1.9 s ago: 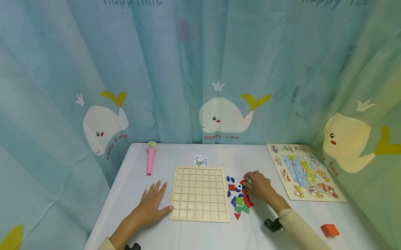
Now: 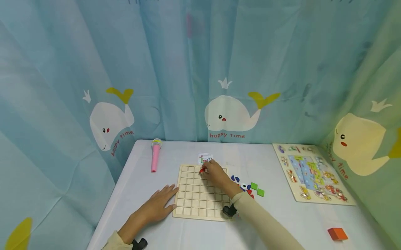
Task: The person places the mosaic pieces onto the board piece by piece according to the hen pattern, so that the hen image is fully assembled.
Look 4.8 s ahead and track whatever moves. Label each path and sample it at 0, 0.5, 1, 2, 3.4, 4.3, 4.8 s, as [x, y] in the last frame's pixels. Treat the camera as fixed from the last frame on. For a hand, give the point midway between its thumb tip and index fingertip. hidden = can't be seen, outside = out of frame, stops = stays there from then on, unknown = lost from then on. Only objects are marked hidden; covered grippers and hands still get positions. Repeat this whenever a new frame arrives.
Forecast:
red quarter-circle mosaic piece: [202, 170] [191, 175] stops
red triangle mosaic piece: [249, 192] [249, 192] [249, 192] hidden [249, 190] [243, 182] [202, 178]
right hand: [210, 171] [199, 176] [198, 176] [241, 181] [256, 190] [250, 184] [210, 180]

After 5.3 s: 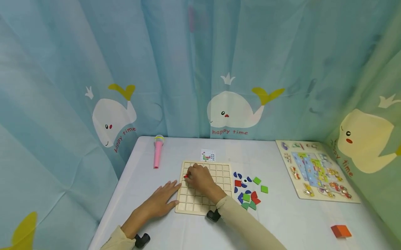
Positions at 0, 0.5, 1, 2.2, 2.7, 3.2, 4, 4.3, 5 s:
white mosaic piece with black eye: [246, 181] [246, 181] [246, 181] [246, 181] [245, 180] [245, 180] [243, 173] [244, 172] [241, 170]
right hand: [194, 177] [193, 176] [193, 177] [211, 172] [244, 176] [252, 178] [250, 174] [251, 174] [249, 170]

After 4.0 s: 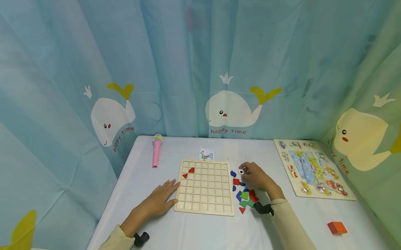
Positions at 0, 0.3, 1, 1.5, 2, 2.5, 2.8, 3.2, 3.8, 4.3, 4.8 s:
white mosaic piece with black eye: [241, 172] [242, 171] [239, 168] [219, 166] [198, 173] [192, 176] stops
right hand: [248, 172] [249, 173] [247, 169] [228, 168] [206, 175] [199, 178] [199, 178] [199, 176] [200, 175] [224, 170] [255, 174]

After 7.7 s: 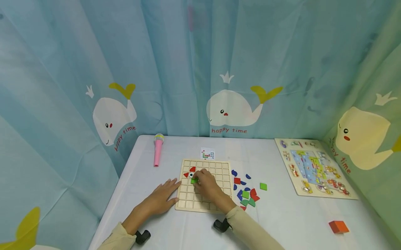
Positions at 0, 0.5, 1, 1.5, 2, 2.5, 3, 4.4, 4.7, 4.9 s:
light green square mosaic piece: [263, 186] [263, 186] [263, 186] [263, 186] [263, 186] [263, 186] [259, 183] [192, 186] stops
right hand: [201, 182] [199, 184] [203, 183] [247, 172] [271, 182] [270, 187] [266, 183] [199, 187] [198, 190] [198, 191]

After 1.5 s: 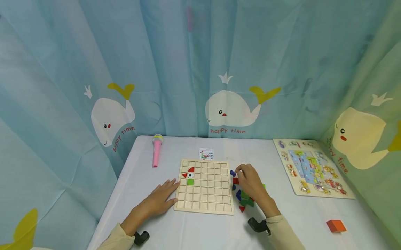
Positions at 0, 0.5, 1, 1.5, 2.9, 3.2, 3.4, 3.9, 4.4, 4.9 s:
light green square mosaic piece: [263, 186] [262, 186] [261, 186] [258, 183] [191, 186] stops
right hand: [245, 172] [269, 182] [268, 187] [265, 183] [198, 187] [197, 190] [196, 191] [203, 191] [239, 196] [258, 205]

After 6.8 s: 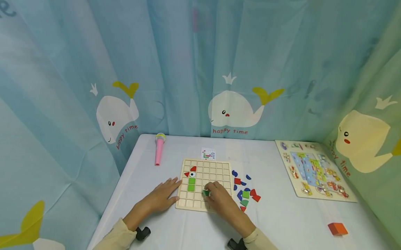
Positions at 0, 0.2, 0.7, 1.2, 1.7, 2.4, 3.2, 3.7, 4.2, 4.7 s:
dark green quarter-circle mosaic piece: [206, 192] [194, 195] [191, 194] stops
red quarter-circle mosaic piece: [257, 198] [257, 198] [257, 198] [257, 198] [257, 198] [257, 198] [257, 192] [261, 191] [263, 189] [265, 188]
right hand: [213, 195] [202, 197] [198, 199] [198, 196] [198, 195] [216, 190] [263, 192] [268, 192] [273, 189] [272, 189]

